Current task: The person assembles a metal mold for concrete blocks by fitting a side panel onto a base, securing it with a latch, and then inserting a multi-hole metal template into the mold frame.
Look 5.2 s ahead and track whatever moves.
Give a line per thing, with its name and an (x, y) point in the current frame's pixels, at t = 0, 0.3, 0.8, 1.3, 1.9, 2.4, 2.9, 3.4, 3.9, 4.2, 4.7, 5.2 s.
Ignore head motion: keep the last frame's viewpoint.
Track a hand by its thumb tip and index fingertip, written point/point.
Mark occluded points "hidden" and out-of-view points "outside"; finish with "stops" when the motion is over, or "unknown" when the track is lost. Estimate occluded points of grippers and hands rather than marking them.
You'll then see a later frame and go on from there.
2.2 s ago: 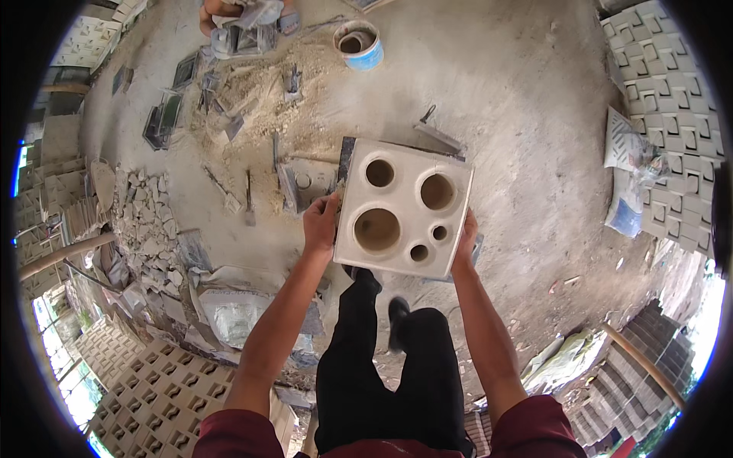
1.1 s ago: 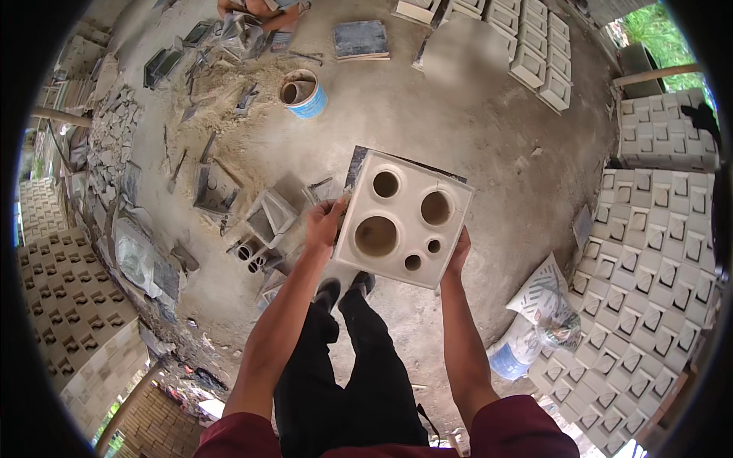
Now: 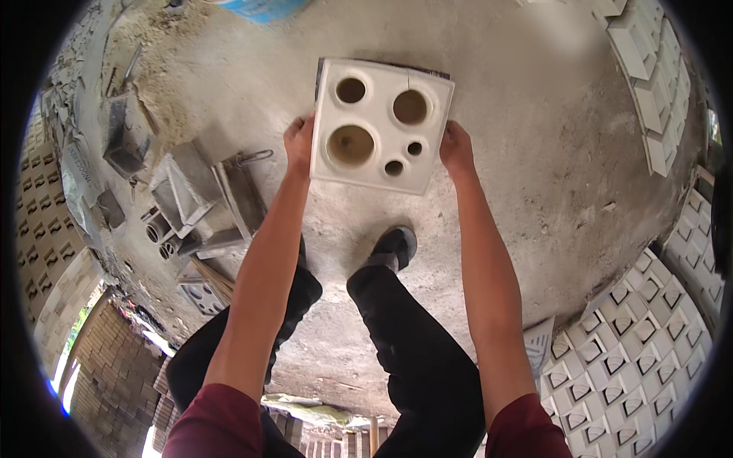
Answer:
five-hole concrete block on dark board: (380, 126) (390, 118) (403, 108) stops
left hand: (315, 113)/(320, 123) (330, 107)/(332, 111) (341, 100)/(335, 103) (308, 136)/(307, 132) (204, 359)/(207, 349) (167, 440)/(169, 434) (133, 456)/(134, 450) unknown
right hand: (440, 124)/(438, 127) (446, 123)/(444, 124) (459, 119)/(458, 123) (469, 134)/(469, 130) (315, 341)/(322, 320) (173, 452)/(177, 442) outside (106, 431)/(108, 424) unknown

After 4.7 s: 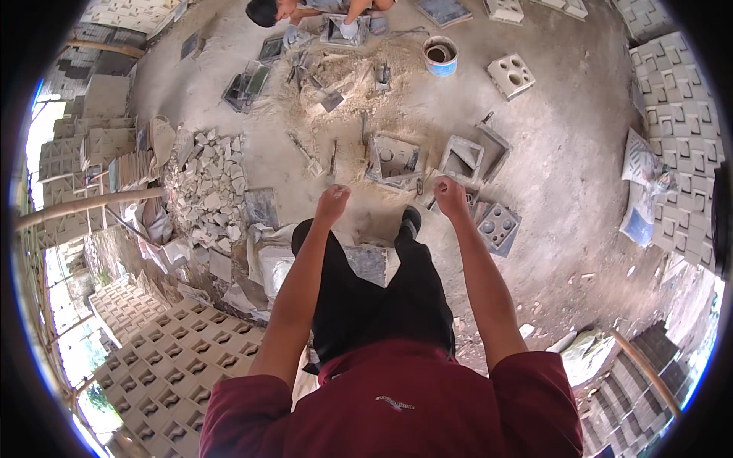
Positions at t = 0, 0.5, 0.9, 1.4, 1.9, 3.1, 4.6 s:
L-shaped metal mold panel with latch: (377, 174) (382, 175) (367, 171) (368, 170) (371, 167) (343, 174) (337, 163)
left hand: (348, 192)/(344, 193) (387, 162)/(372, 146) (373, 156)/(367, 140) (372, 167)/(369, 161) (373, 165)/(370, 162) (346, 170)/(346, 165) (338, 158)/(339, 153)
right hand: (437, 186)/(437, 183) (400, 186)/(398, 175) (375, 184)/(375, 179) (400, 194)/(408, 193) (404, 191)/(408, 192) (388, 173)/(390, 164) (369, 170)/(377, 159)

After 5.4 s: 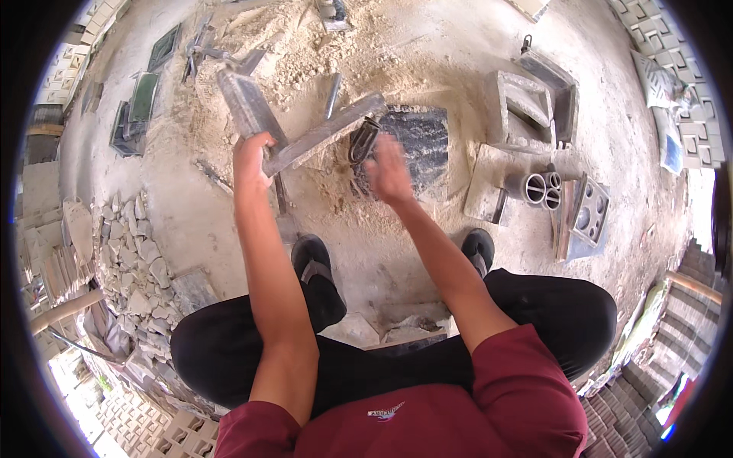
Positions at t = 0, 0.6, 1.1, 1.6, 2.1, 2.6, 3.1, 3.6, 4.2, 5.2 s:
L-shaped metal mold panel with latch: (273, 151) (276, 150) (312, 160) (351, 165) (369, 181) (359, 182) (360, 182) (361, 181) (358, 179) (358, 167)
left hand: (273, 138)/(272, 132) (275, 132)/(274, 129) (316, 149)/(313, 142) (356, 153)/(353, 147) (376, 166)/(371, 158) (371, 168)/(364, 162) (363, 167)/(359, 162) (364, 164)/(355, 159) (360, 160)/(355, 157) (424, 127)/(408, 94)
right hand: (378, 160)/(394, 136) (383, 144)/(405, 125) (467, 120)/(467, 123) (465, 168)/(423, 164) (461, 195)/(436, 200) (452, 189)/(441, 201) (443, 195)/(435, 205) (444, 195)/(437, 205) (440, 189)/(429, 194) (511, 159)/(514, 157)

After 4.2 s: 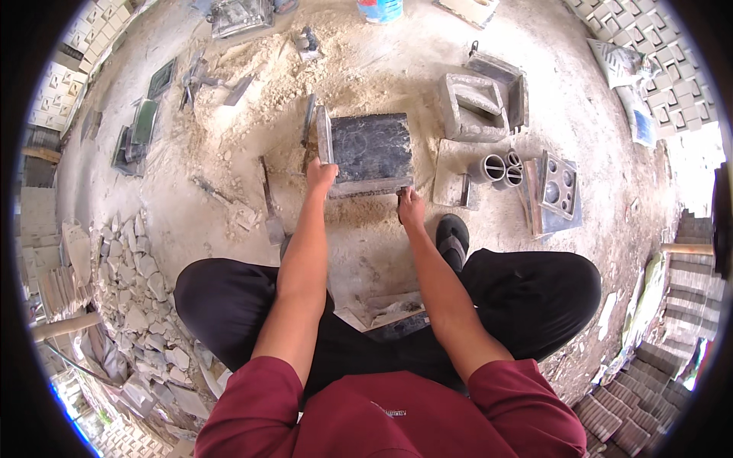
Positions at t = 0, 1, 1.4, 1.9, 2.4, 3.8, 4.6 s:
L-shaped metal mold panel with latch: (518, 79) (518, 79) (518, 79) (515, 79) (497, 30) (403, 111) (404, 108)
left hand: (334, 167)/(330, 166) (381, 127)/(365, 103) (463, 95)/(455, 78) (473, 64)/(464, 57) (434, 5)/outside (324, 131)/(323, 137) (322, 132)/(317, 136)
right hand: (407, 185)/(398, 193) (464, 145)/(467, 143) (511, 117)/(516, 118) (514, 104)/(521, 107) (500, 67)/(506, 72) (407, 155)/(417, 148) (405, 147)/(414, 149)

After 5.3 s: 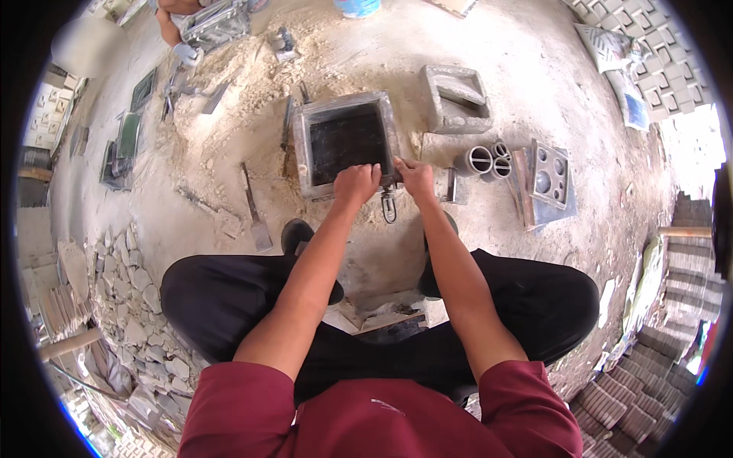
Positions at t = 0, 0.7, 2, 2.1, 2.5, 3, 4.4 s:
left hand: (379, 165)/(369, 176) (407, 165)/(386, 152) (402, 155)/(380, 147) (404, 152)/(383, 145) (404, 156)/(383, 147) (403, 162)/(383, 148) (373, 143)/(366, 140)
right hand: (398, 158)/(400, 162) (384, 207)/(397, 200) (401, 197)/(398, 203) (401, 197)/(398, 200) (377, 195)/(392, 184) (385, 195)/(395, 188) (423, 169)/(433, 161)

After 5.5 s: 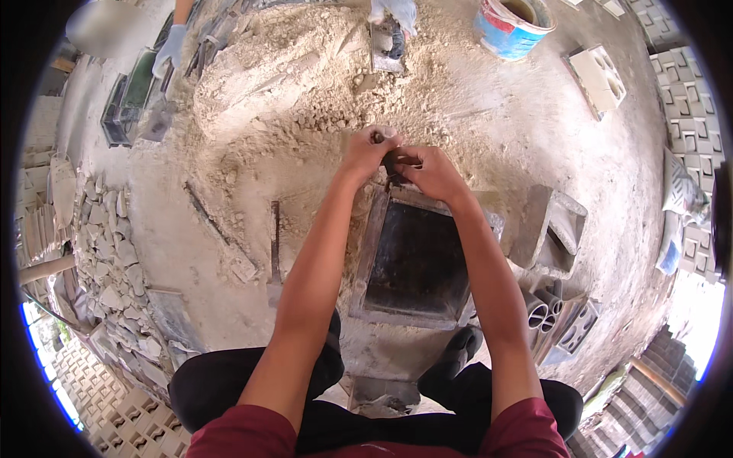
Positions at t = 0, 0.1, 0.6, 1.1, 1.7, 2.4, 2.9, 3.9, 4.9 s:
L-shaped metal mold panel with latch: (491, 223) (494, 224) (493, 225) (493, 223) (495, 222) (495, 219) (496, 224) (484, 198) (472, 198)
left hand: (400, 138)/(393, 142) (397, 138)/(389, 142) (383, 126)/(385, 128) (394, 221)/(387, 199) (395, 220)/(387, 210) (397, 217)/(385, 212) (397, 210)/(368, 197) (377, 227)/(363, 220) (407, 297)/(419, 286)
right hand: (399, 167)/(397, 159) (399, 166)/(398, 158) (387, 172)/(397, 172) (389, 169)/(405, 173) (383, 171)/(400, 173) (384, 168)/(392, 170) (380, 168)/(381, 173) (458, 266)/(489, 236) (452, 271)/(456, 273)

